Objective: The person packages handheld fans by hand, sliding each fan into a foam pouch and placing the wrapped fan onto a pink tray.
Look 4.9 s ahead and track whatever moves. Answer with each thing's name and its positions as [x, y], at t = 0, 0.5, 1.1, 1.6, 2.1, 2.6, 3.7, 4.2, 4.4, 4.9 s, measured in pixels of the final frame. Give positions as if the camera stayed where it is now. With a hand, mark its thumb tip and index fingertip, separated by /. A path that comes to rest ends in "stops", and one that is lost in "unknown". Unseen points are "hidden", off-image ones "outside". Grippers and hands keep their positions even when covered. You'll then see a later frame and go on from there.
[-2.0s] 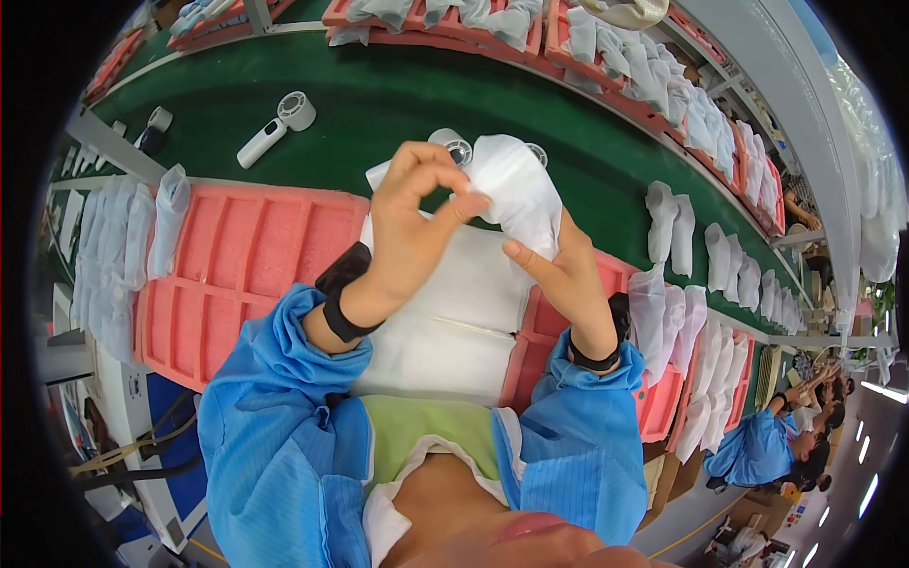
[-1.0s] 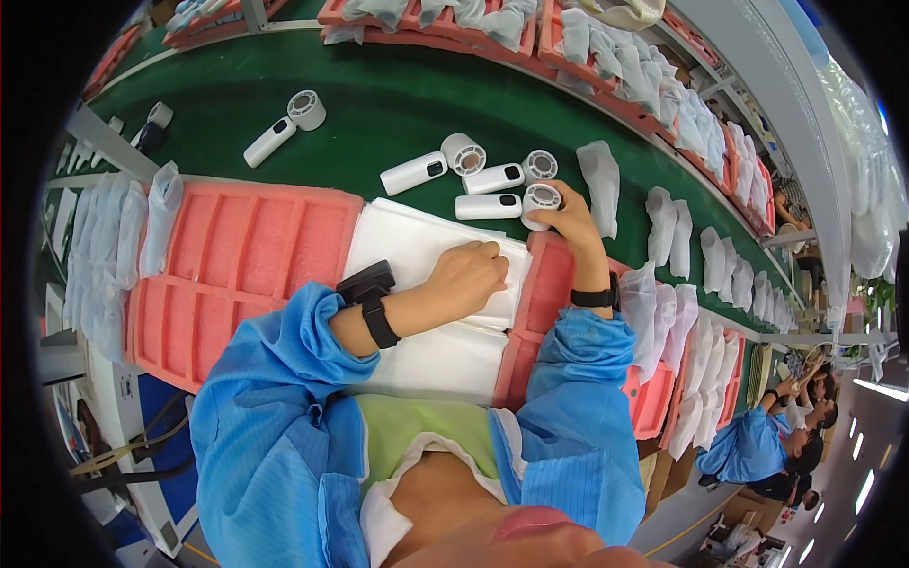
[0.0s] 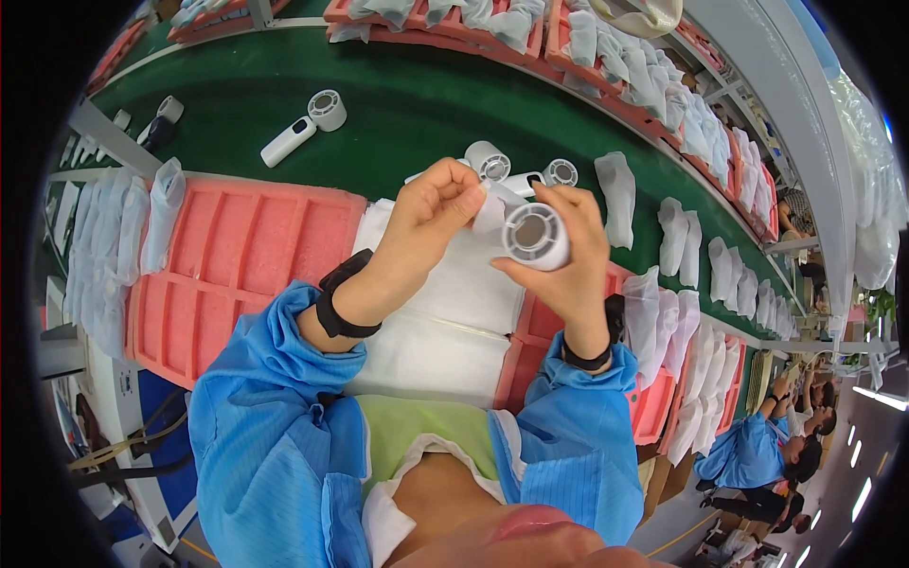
white handheld fan: [525, 227] [514, 214] [482, 201] [506, 198] [515, 191] [619, 179] [641, 207] stops
white handheld fan: [543, 177] [543, 177] [543, 177] [543, 177] [543, 177] [543, 177] [533, 231] [520, 213] [540, 202] [481, 193]
white foam pouch: [476, 220] [493, 200] [487, 197] [504, 198] [512, 191] [619, 178] [641, 207] stops
white foam pouch: hidden hidden hidden hidden hidden hidden [501, 194] [520, 181] [547, 180] [481, 185]
left hand: [487, 195]/[485, 196] [510, 275]/[536, 263] [498, 246]/[505, 177] [506, 247]/[493, 211] [464, 186]/[450, 177] [502, 296]/[497, 284] [479, 194]/[477, 202] [494, 271]/[525, 262] [500, 267]/[535, 239] [479, 237]/[502, 181]
right hand: [502, 258]/[536, 189] [511, 230]/[545, 179] [497, 248]/[533, 196] [504, 235]/[532, 200] [523, 239]/[535, 210] [607, 201]/[627, 176] [519, 266]/[540, 205] [504, 242]/[537, 181] [510, 227]/[555, 180] [482, 265]/[524, 212]

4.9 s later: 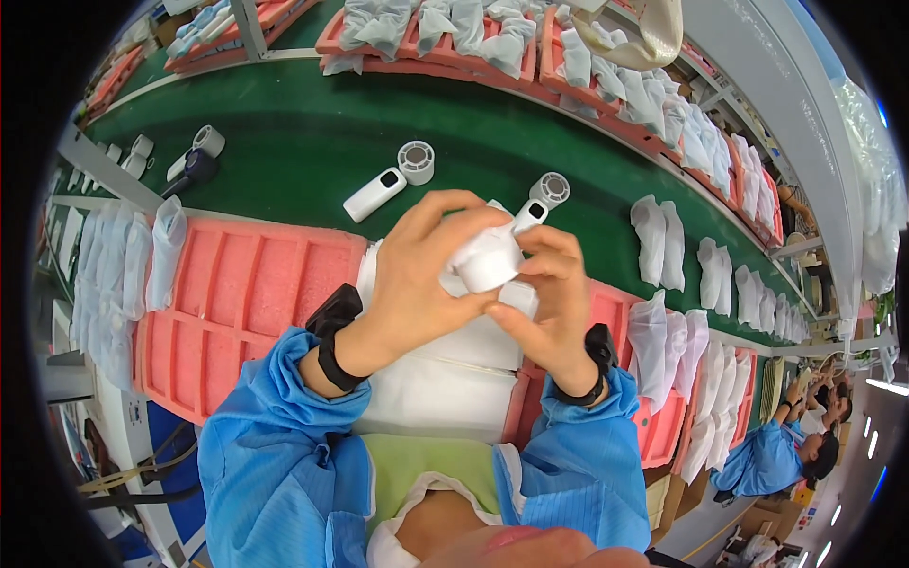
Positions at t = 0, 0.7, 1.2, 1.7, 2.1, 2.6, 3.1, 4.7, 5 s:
white handheld fan: [486, 256] [489, 229] [629, 194] [698, 295] stops
white handheld fan: [540, 203] [540, 203] [540, 203] [573, 229] [567, 222] [637, 285] [506, 303] outside outside
white foam pouch: [486, 253] [490, 230] [633, 197] [698, 295] stops
white foam pouch: hidden hidden hidden hidden [537, 329] [521, 317] [469, 252] [544, 371] [647, 512]
left hand: [485, 278]/[505, 220] [499, 289]/[488, 265] [499, 265]/[489, 251] [516, 328]/[510, 318] [509, 320]/[507, 316] [498, 258]/[489, 258] [495, 264]/[494, 264] [516, 291]/[502, 254] [466, 217]/[451, 206]
right hand: [489, 306]/[530, 250] [521, 260]/[533, 238] [592, 225]/[611, 212] [584, 221]/[586, 178] [563, 243]/[579, 213] [639, 287]/[657, 240] [493, 280]/[517, 210] [505, 270]/[530, 248] [498, 287]/[515, 259]

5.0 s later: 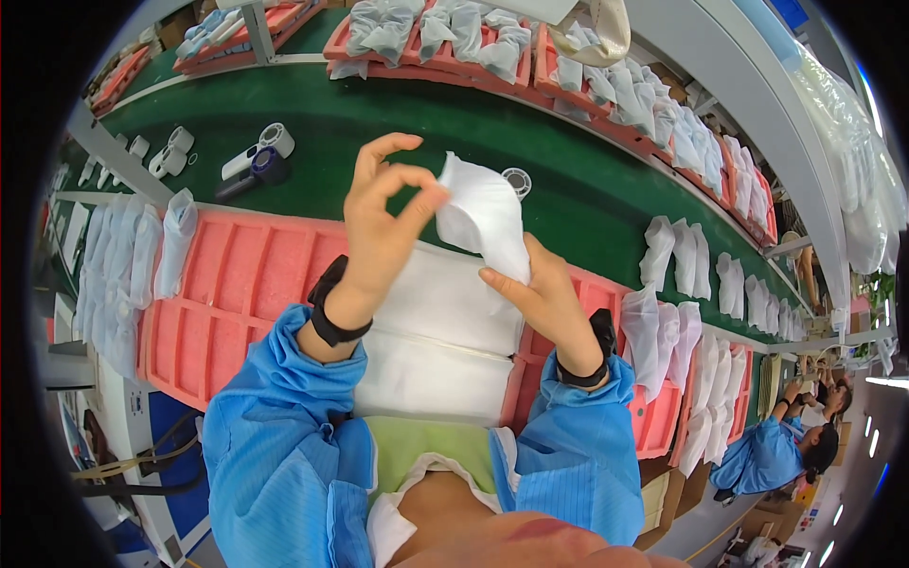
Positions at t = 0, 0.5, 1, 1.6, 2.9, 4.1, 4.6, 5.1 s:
white handheld fan: [483, 220] [588, 194] [642, 246] stops
white handheld fan: [516, 182] [516, 182] [480, 229] [551, 261] [483, 243] [524, 212] [494, 234] [594, 199]
white foam pouch: [483, 220] [588, 195] [642, 246] stops
white foam pouch: hidden hidden [506, 297] [490, 255] [493, 238] [497, 207] [480, 232] [595, 198]
left hand: [454, 204]/[441, 194] [513, 319]/[505, 306] [507, 309]/[502, 303] [482, 227]/[477, 232] [498, 260]/[507, 202] [461, 239]/[447, 222] [426, 195]/[424, 184] [520, 322]/[512, 301]
right hand: [487, 272]/[503, 246] [579, 221]/[596, 199] [508, 242]/[514, 204] [545, 282]/[569, 230] [485, 282]/[529, 212] [469, 262]/[499, 233] [484, 283]/[485, 262] [586, 224]/[606, 204]

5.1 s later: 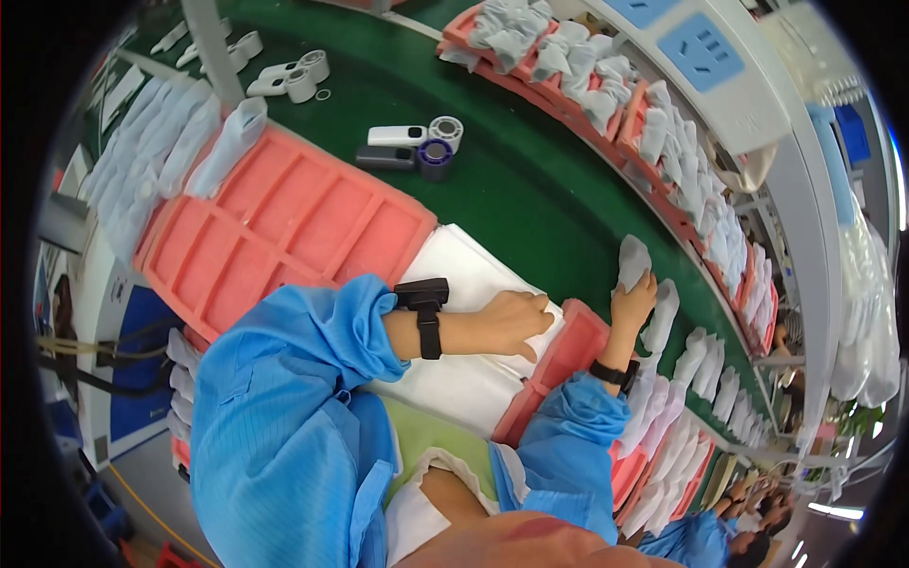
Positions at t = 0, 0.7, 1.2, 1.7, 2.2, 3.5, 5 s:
white handheld fan: [633, 264] [642, 288] stops
dark grey and purple fan: [408, 159] [421, 168] [607, 228] [631, 299] [552, 266] [581, 267] [548, 222]
white foam pouch: [633, 264] [642, 288] stops
white foam pouch: hidden hidden [514, 329] [529, 276] [534, 214] [565, 255] [549, 222]
left hand: [537, 350]/[538, 329] [551, 337]/[563, 319] [545, 319]/[544, 316] [553, 253]/[548, 250] [547, 239]/[552, 248] [557, 296]/[592, 267] [548, 272]/[554, 238]
right hand: [616, 284]/[639, 272] [437, 190]/[452, 162] [641, 260]/[651, 221] [638, 336]/[663, 290] [530, 283]/[570, 239] [559, 264]/[602, 253] [543, 260]/[574, 245]

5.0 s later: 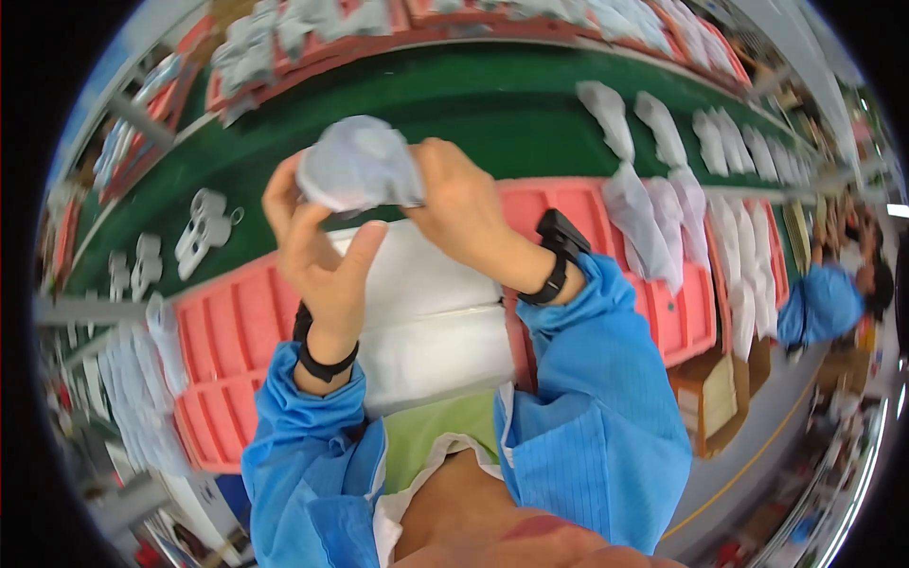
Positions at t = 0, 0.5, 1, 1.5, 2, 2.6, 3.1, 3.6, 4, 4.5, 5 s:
dark grey and purple fan: [362, 166] [348, 153] [408, 200] [399, 256] [276, 553] outside [375, 561] hidden hidden hidden hidden
white handheld fan: [346, 193] [346, 193] [346, 193] [346, 193] [346, 193] [346, 193] [346, 193] [346, 193] [421, 133] [422, 118] [494, 107]
dark fan in foam pouch: [639, 224] [639, 224] [636, 216] [441, 376] [239, 510] [351, 553] [357, 544] hidden hidden hidden hidden
white foam pouch: [362, 166] [348, 153] [408, 200] [399, 256] [276, 553] outside [375, 561] hidden hidden hidden hidden
left hand: [386, 215]/[352, 186] [281, 188]/[308, 145] [425, 228]/[432, 185] [438, 340]/[452, 240] [291, 552]/[258, 526] [352, 559]/[347, 556] [381, 550]/[387, 554] [344, 498]/[339, 506] [256, 565]/outside [456, 274]/[447, 251] [432, 237]/[422, 234]
right hand: [416, 189]/[421, 153] [404, 228]/[419, 180] [635, 207]/[655, 180] [480, 240]/[459, 187] [346, 307]/[307, 271] [330, 271]/[328, 235] [406, 181]/[386, 158] [457, 130]/[444, 109] [431, 126]/[431, 84] [420, 123]/[432, 92] [515, 119]/[523, 61]

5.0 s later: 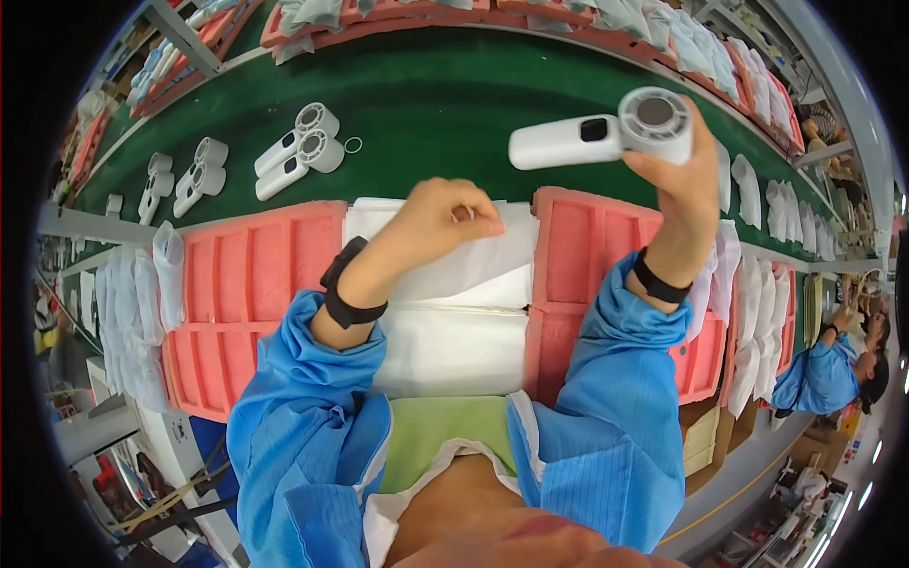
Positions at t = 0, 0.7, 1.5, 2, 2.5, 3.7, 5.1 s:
white handheld fan: [601, 135] [474, 154] [458, 188] [459, 171] [450, 163] [481, 137] [544, 120]
white handheld fan: [298, 165] [298, 165] [298, 165] [298, 165] [298, 165] hidden [423, 144]
white foam pouch: [476, 256] [356, 204] [355, 209] [354, 183] [366, 125] [477, 138] [544, 120]
left hand: [498, 235]/[487, 229] [379, 134]/[391, 144] [427, 130]/[436, 139] [394, 123]/[408, 126] [420, 140]/[417, 133] [434, 181]/[409, 126] [507, 252]/[497, 242]
right hand: [621, 155]/[638, 101] [492, 188]/[520, 125] [489, 205]/[508, 139] [491, 195]/[512, 136] [472, 181]/[496, 129] [476, 205]/[467, 151] [441, 144]/[446, 105]

